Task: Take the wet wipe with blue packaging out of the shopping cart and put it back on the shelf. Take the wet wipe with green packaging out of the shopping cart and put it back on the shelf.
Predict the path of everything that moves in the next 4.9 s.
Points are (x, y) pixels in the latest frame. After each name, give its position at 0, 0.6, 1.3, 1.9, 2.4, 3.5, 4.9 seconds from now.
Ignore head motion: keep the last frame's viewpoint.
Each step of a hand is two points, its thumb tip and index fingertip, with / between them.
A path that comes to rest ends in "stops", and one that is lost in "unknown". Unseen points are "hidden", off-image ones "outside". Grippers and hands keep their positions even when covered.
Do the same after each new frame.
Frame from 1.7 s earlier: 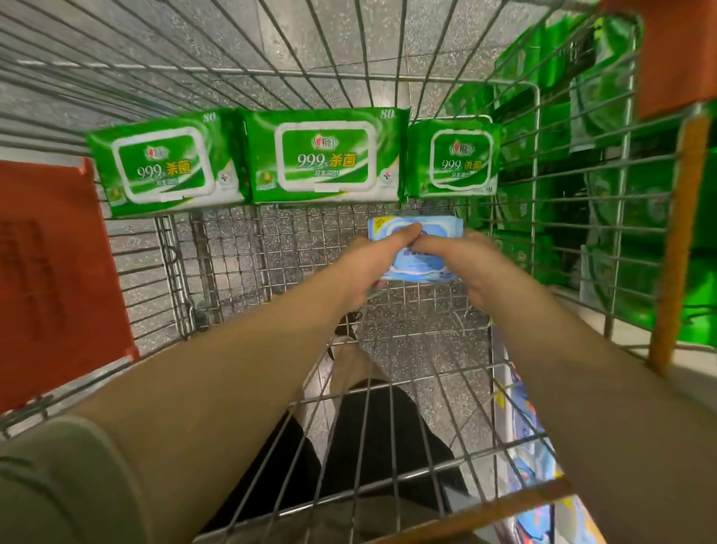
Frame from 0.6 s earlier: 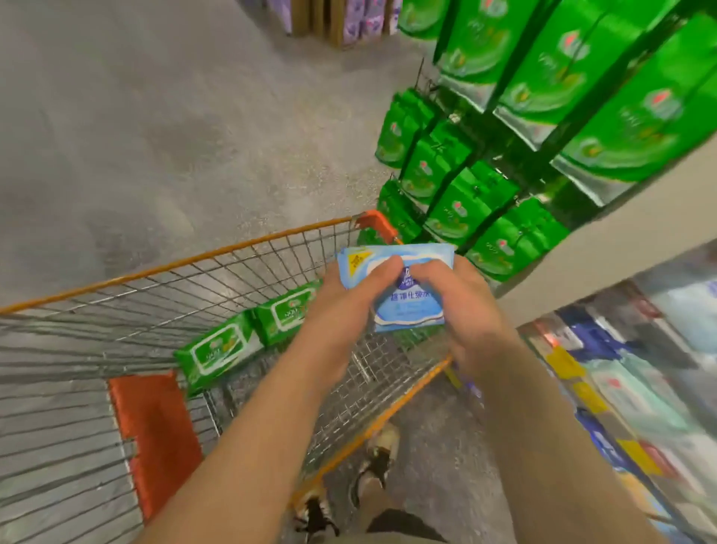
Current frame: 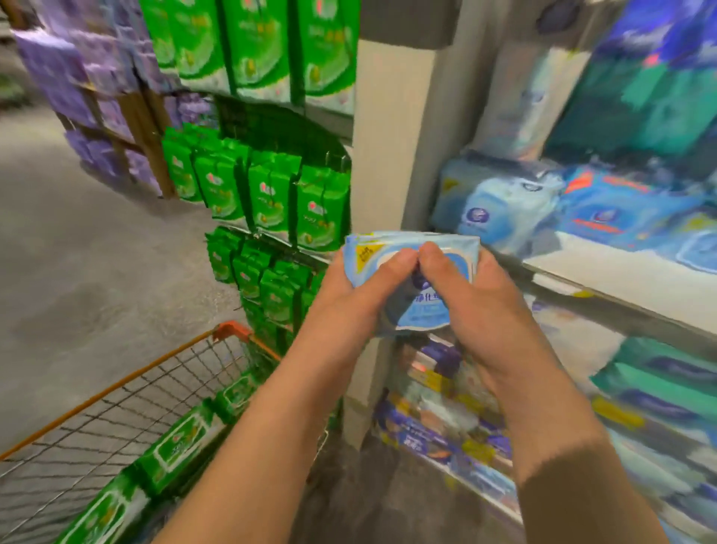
light blue wet wipe packs: (411, 283) outside outside outside outside outside outside
left hand: (407, 260)/(417, 254) outside/(707, 217) outside outside/(708, 238) (702, 284)/outside (703, 283)/(673, 247) (464, 520)/(332, 417)
right hand: (412, 247)/(414, 250) outside outside (697, 278)/outside (701, 270)/outside outside (443, 423)/(431, 319)

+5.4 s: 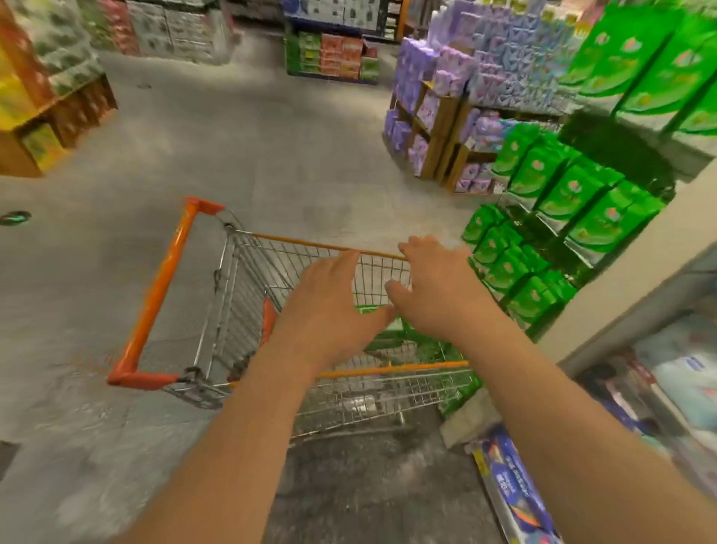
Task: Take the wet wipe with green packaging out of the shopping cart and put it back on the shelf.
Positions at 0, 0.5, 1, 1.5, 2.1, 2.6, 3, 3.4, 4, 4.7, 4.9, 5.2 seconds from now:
stacked green wet wipe packs: (392, 328) (392, 328) (392, 328) (392, 328) (378, 319) (378, 323) (380, 324) (379, 324) (380, 356) (409, 272) (433, 253) (519, 240)
left hand: (394, 302)/(352, 245) (336, 287)/(303, 249) (373, 276)/(345, 262) (374, 290)/(362, 292) (370, 304)/(349, 309) (374, 316)/(352, 315) (381, 308)/(356, 319) (380, 308)/(367, 320) (376, 346)/(367, 353) (410, 261)/(388, 265) (430, 241)/(413, 243) (517, 222)/(498, 215)
right hand: (385, 278)/(400, 238) (379, 285)/(383, 258) (403, 273)/(401, 259) (403, 299)/(407, 290) (393, 308)/(400, 308) (393, 308)/(400, 312) (388, 311)/(403, 314) (382, 311)/(399, 318) (384, 335)/(389, 347) (417, 259)/(422, 263) (442, 245)/(449, 241) (535, 235)/(549, 229)

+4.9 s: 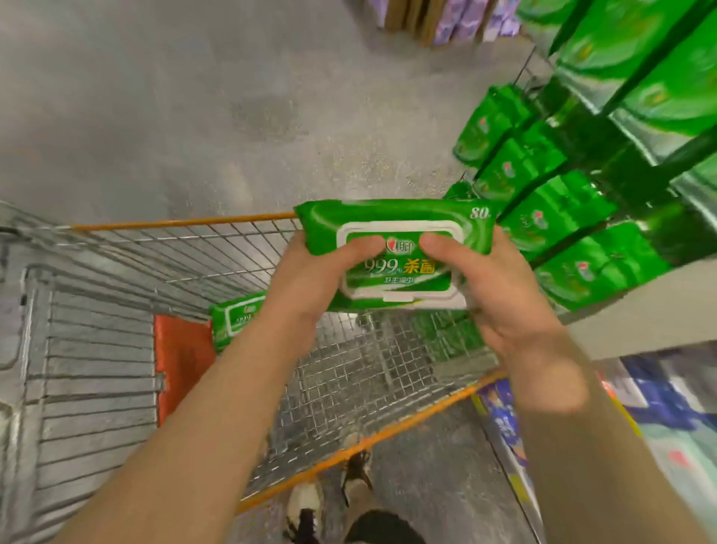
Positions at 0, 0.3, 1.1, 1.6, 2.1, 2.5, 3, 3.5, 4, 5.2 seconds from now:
stacked green wet wipe packs: (398, 256) (668, 312) hidden hidden hidden hidden hidden hidden hidden hidden
left hand: (387, 249)/(356, 231) outside/(581, 215) unknown
right hand: (415, 247)/(428, 224) outside unknown

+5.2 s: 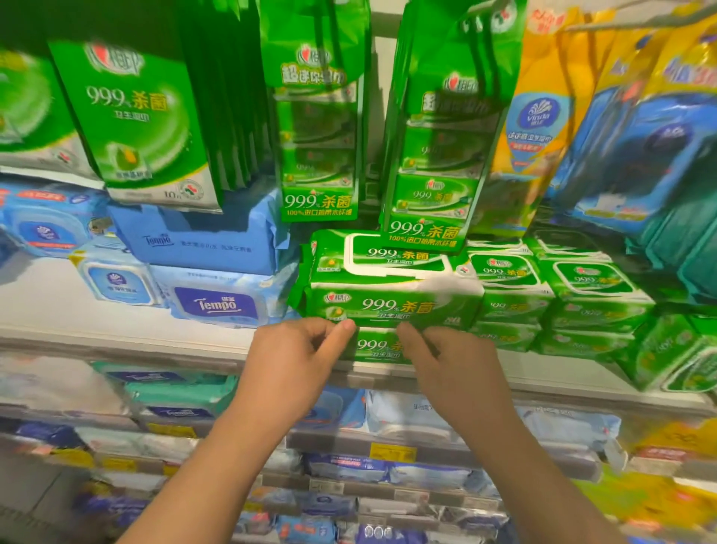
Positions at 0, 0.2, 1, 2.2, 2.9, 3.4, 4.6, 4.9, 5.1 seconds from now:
stacked green wet wipe packs: (387, 296) (385, 289) (382, 277) (379, 287) stops
left hand: (348, 321)/(331, 363) (345, 305)/(328, 344) (351, 304)/(348, 322) outside/(331, 404) unknown
right hand: (400, 326)/(434, 374) (397, 311)/(417, 358) (395, 300)/(399, 332) (502, 535)/(507, 428) unknown

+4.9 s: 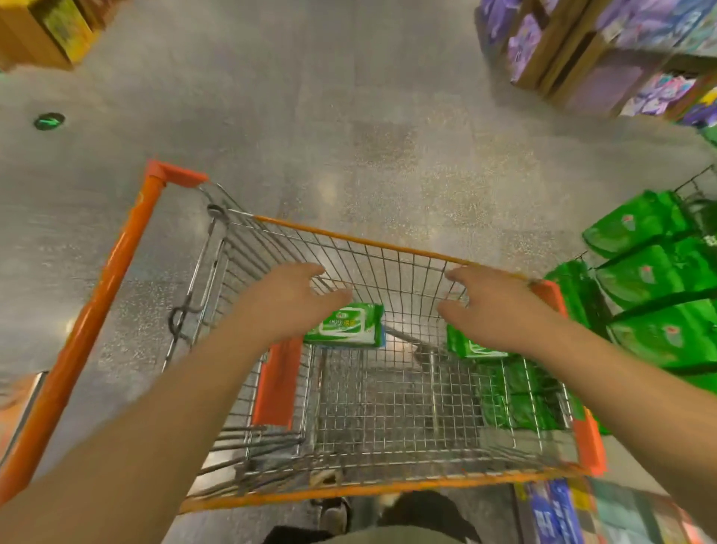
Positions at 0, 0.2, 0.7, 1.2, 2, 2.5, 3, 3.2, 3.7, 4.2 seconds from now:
large green wet wipe pack: (343, 324) (343, 324) (348, 319) (349, 323) (373, 333) (434, 298) outside hidden hidden hidden
left hand: (354, 291)/(323, 263) (344, 300)/(319, 281) (330, 306)/(319, 307) (344, 314)/(320, 317) (373, 325)/(356, 327) (434, 295)/(413, 281) outside unknown
right hand: (435, 301)/(447, 267) (419, 298)/(426, 275) (381, 323)/(383, 316) (359, 313)/(362, 318) (382, 330)/(381, 328) (460, 287)/(489, 270) outside unknown

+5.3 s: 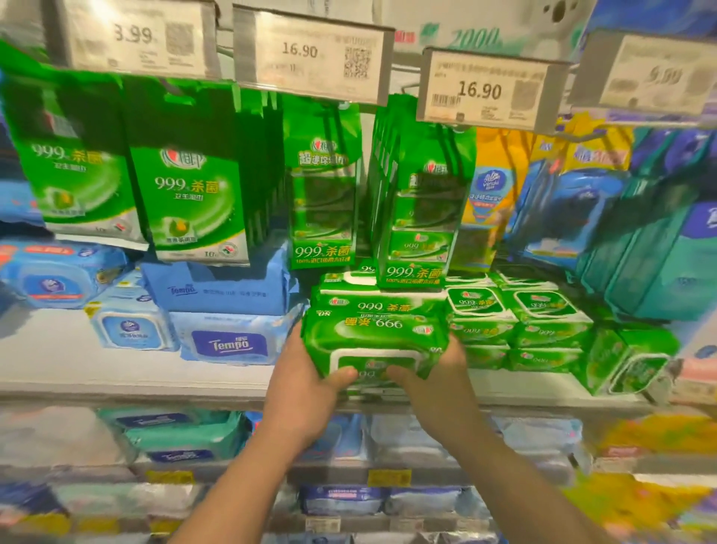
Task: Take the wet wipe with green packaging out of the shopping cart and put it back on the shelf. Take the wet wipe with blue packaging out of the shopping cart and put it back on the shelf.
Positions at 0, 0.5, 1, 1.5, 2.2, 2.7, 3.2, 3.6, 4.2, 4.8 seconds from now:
large green wet wipe pack: (375, 348) (367, 360) (367, 360) hidden hidden hidden hidden hidden hidden hidden
left hand: (354, 374)/(331, 319) (352, 400)/(266, 328) outside unknown
right hand: (376, 365)/(434, 324) (390, 362)/(427, 305) (35, 524)/(90, 399) unknown

